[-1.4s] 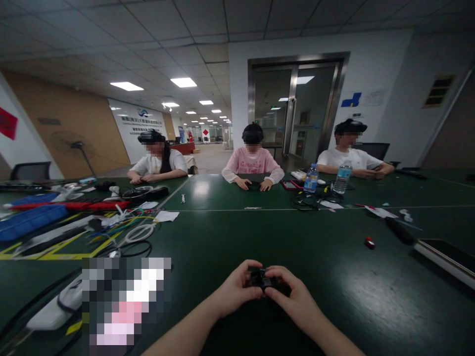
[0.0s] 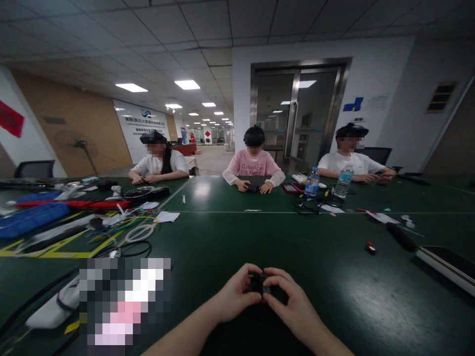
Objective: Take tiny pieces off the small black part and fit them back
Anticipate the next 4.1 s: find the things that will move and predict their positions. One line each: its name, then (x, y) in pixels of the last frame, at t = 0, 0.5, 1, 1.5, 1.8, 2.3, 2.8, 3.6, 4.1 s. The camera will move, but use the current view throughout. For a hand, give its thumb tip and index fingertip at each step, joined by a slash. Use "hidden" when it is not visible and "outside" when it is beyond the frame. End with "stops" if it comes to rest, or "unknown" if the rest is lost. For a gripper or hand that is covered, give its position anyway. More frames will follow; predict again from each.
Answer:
tiny dark metallic piece: hidden (267, 290) (280, 271) (301, 257) (311, 255) (311, 256) (306, 255) (290, 264) (265, 283)
right hand: (268, 295)/(263, 288) (272, 299)/(264, 287) (282, 277)/(278, 266) (304, 261)/(302, 249) (315, 256)/(310, 247) (313, 257)/(309, 248) (309, 257)/(306, 252) (294, 266)/(290, 258) (268, 290)/(263, 279)

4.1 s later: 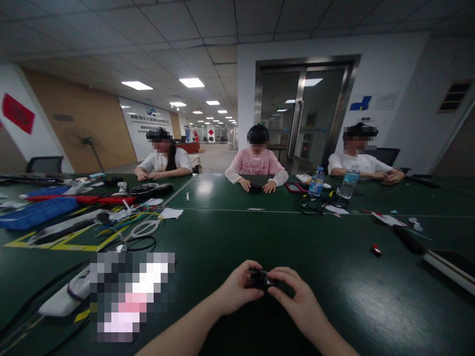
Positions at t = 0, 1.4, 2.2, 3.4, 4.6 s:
right hand: (271, 288)/(266, 277) (274, 294)/(268, 274) (273, 298)/(267, 278) (274, 289)/(264, 282) (275, 292)/(266, 280)

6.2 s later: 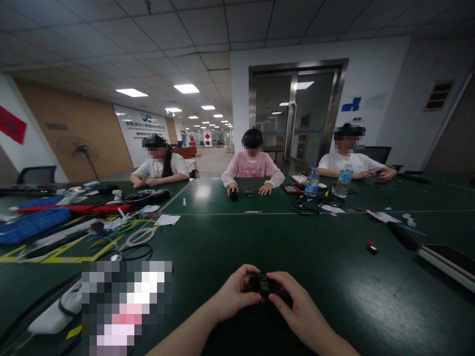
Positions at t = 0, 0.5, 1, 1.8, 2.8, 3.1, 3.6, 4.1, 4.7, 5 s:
tiny dark metallic piece: hidden hidden hidden hidden (265, 288) (274, 281) (292, 264) (300, 260) stops
right hand: (273, 295)/(264, 278) (273, 296)/(265, 279) (271, 296)/(264, 277) (271, 296)/(263, 281) (271, 296)/(265, 286) (276, 286)/(272, 278) (292, 270)/(290, 258) (302, 263)/(300, 253) (301, 264)/(299, 253) (299, 266)/(297, 254)

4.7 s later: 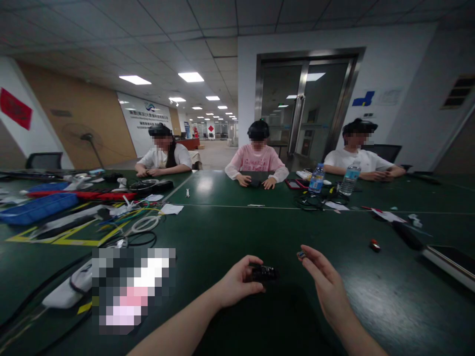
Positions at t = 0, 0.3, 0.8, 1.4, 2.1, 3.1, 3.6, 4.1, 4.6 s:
tiny dark metallic piece: (301, 255) (300, 254) (278, 270) (268, 281) hidden hidden hidden hidden hidden
right hand: (304, 258)/(302, 247) (302, 259)/(300, 248) (281, 274)/(277, 264) (273, 290)/(265, 277) (274, 288)/(270, 267) (275, 288)/(269, 268) stops

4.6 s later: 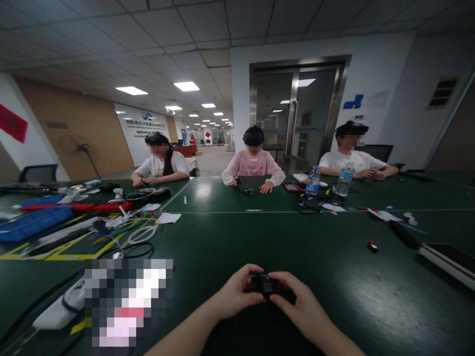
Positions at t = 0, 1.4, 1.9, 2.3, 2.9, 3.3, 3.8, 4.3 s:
right hand: (274, 296)/(266, 278) (272, 297)/(264, 287) stops

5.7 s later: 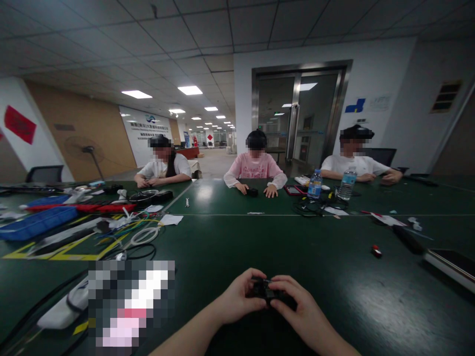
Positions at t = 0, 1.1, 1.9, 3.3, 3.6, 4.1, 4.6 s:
tiny dark metallic piece: hidden hidden (275, 288) (309, 262) (308, 263) (299, 266) (280, 280)
right hand: (274, 301)/(266, 289) (275, 303)/(266, 290) (277, 294)/(272, 285) (310, 264)/(308, 256) (309, 265)/(307, 256) (299, 271)/(297, 260) (282, 285)/(278, 274)

